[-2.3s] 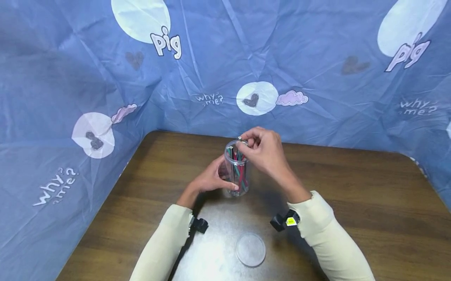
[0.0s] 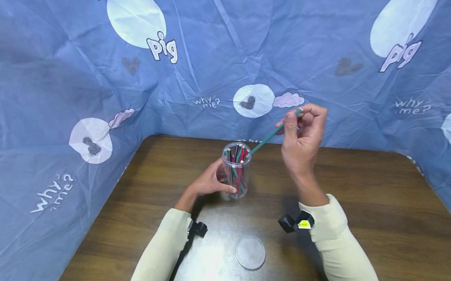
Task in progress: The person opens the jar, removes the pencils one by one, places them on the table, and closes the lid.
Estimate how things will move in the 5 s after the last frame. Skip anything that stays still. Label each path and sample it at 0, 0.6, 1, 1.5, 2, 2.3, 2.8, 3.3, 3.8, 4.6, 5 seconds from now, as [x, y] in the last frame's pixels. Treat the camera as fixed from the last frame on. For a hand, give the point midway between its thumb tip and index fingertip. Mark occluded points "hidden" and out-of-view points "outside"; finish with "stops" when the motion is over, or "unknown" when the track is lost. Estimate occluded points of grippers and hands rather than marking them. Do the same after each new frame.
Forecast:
teal pencil: [273, 133] [285, 144] [279, 173] [277, 196] [275, 212] [277, 220] [281, 220] [280, 221] [279, 224] stops
round clear plastic lid: [250, 253] [250, 253] [250, 253] [250, 253] [250, 253] [250, 253] [250, 253] [250, 253] [250, 253] [248, 244] [250, 210]
right hand: [287, 112] [295, 121] [284, 145] [276, 164] [268, 176] [268, 187] [271, 188] [272, 188] [249, 207] [243, 239] [246, 208]

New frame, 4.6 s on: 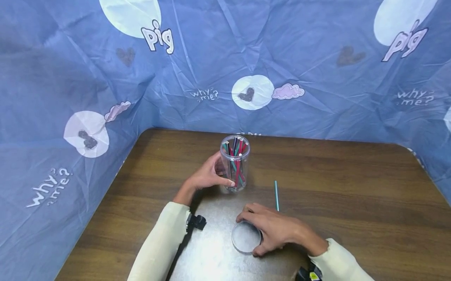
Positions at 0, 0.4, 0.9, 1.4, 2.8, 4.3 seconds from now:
round clear plastic lid: [247, 237] [249, 204] [253, 197] stops
right hand: [241, 232] [245, 201] [249, 194] [249, 195] [249, 195] [241, 143]

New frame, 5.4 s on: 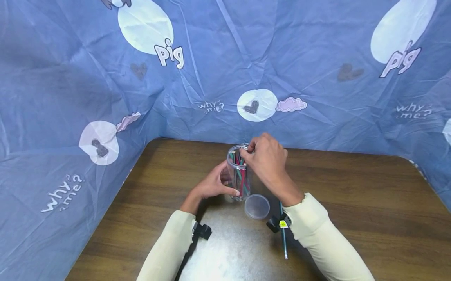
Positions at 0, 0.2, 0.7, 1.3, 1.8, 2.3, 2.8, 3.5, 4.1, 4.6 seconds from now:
red pencil: hidden hidden hidden hidden [244, 164] [247, 159] [248, 159] [253, 152] [258, 146] [271, 138]
right hand: [242, 151] [242, 152] [241, 152] [243, 150] [247, 140] [252, 132] [251, 134] [256, 129] [269, 127] [285, 123]

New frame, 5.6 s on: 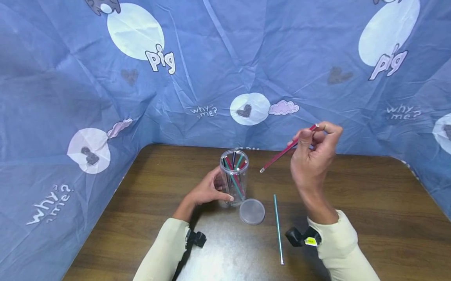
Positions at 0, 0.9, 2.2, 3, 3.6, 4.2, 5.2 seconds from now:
red pencil: [288, 148] [312, 188] [306, 222] [303, 227] [301, 227] [305, 256] [305, 256]
right hand: [302, 129] [314, 161] [295, 185] [290, 195] [291, 195] [291, 191] [240, 163]

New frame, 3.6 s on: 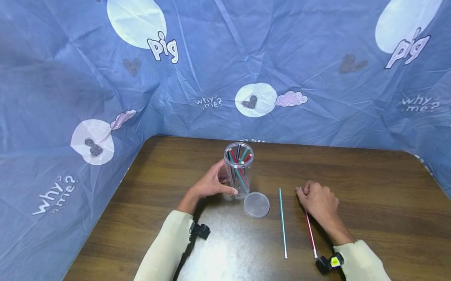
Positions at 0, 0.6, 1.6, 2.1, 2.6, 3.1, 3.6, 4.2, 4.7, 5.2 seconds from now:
red pencil: hidden hidden hidden hidden hidden [235, 167] [236, 160] [242, 148] [246, 142] [255, 130]
right hand: [296, 189] [297, 185] [245, 156] [232, 150] [230, 157] [232, 157] [232, 143] [242, 129] [249, 123] [263, 110]

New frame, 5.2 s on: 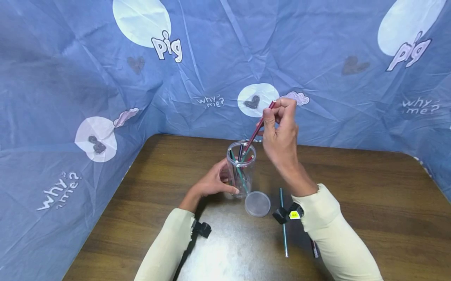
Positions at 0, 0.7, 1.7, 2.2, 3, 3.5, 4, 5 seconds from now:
red pencil: [258, 130] [297, 117] [327, 177] [330, 210] [328, 223] stops
right hand: [266, 110] [312, 93] [328, 145] [319, 173] [314, 189] stops

